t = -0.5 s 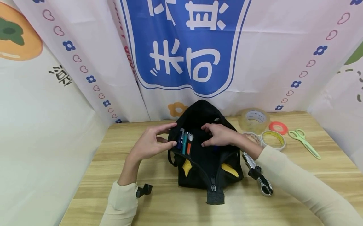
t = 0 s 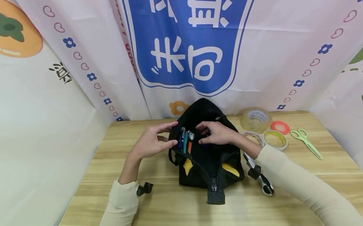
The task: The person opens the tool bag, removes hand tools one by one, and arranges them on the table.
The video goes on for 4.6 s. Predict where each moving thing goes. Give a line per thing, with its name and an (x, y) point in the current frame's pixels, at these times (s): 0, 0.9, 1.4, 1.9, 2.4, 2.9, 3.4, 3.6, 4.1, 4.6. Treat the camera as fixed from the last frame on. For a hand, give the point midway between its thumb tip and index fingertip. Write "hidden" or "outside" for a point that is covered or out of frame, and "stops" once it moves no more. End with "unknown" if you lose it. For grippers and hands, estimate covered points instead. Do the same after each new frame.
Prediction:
large blue glue stick: hidden hidden (198, 142) (198, 143) (199, 144) (199, 145) (198, 142) (199, 139) (202, 129) (225, 118)
right hand: (192, 135) (193, 135) (190, 140) (190, 138) (192, 139) (194, 142) (193, 142) (192, 140) (195, 130) (218, 118)

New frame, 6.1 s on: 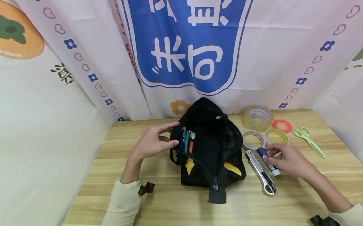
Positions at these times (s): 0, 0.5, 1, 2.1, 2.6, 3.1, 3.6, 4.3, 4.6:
right hand: (258, 155) (259, 158) (253, 141) (204, 126) (193, 127) (186, 131) (185, 132) stops

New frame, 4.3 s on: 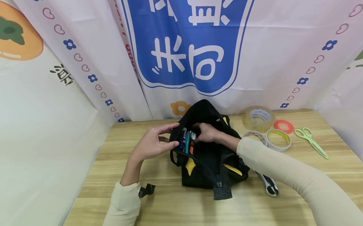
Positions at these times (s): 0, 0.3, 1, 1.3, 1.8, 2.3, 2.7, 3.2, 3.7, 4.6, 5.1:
black and orange utility knife: (191, 150) (191, 150) (197, 152) (199, 153) (199, 155) (200, 155) (198, 145) (201, 134) (216, 129) (261, 135) (278, 145)
right hand: (187, 134) (186, 135) (196, 142) (200, 144) (196, 151) (198, 153) (197, 143) (202, 134) (217, 130) (260, 140) (275, 152)

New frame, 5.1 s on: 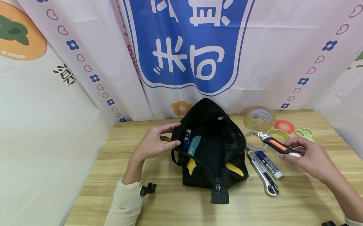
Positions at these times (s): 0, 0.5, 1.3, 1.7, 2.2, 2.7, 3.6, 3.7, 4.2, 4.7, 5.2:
black and orange utility knife: (278, 145) (284, 158) (286, 171) stops
right hand: (275, 151) (281, 162) (276, 163) (260, 146) (243, 134) (227, 130) (215, 130) (211, 131) (198, 133) (192, 137) (189, 140)

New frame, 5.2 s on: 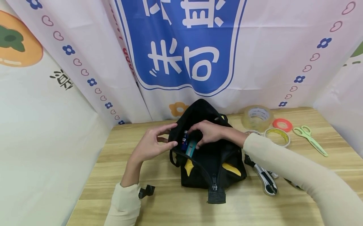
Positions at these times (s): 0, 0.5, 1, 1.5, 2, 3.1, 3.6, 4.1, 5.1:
teal utility knife: (191, 149) (192, 150) (197, 152) (198, 153) (200, 148) (213, 133) (243, 128) (273, 138) (290, 159)
right hand: (187, 141) (188, 145) (192, 152) (195, 152) (197, 147) (215, 132) (243, 130) (273, 142) (291, 164)

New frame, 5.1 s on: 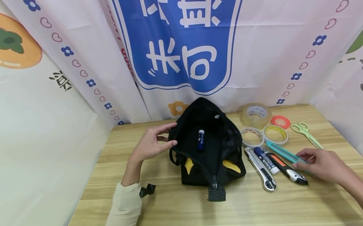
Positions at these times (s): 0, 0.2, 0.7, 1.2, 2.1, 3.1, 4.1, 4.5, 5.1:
small blue glue stick: (201, 140) (201, 140) (201, 140) (201, 140) (201, 140) (201, 140) (199, 139) (199, 133) (214, 127)
right hand: (289, 160) (289, 161) (277, 144) (250, 128) (207, 125) (191, 132) (193, 140) (194, 135) (211, 128)

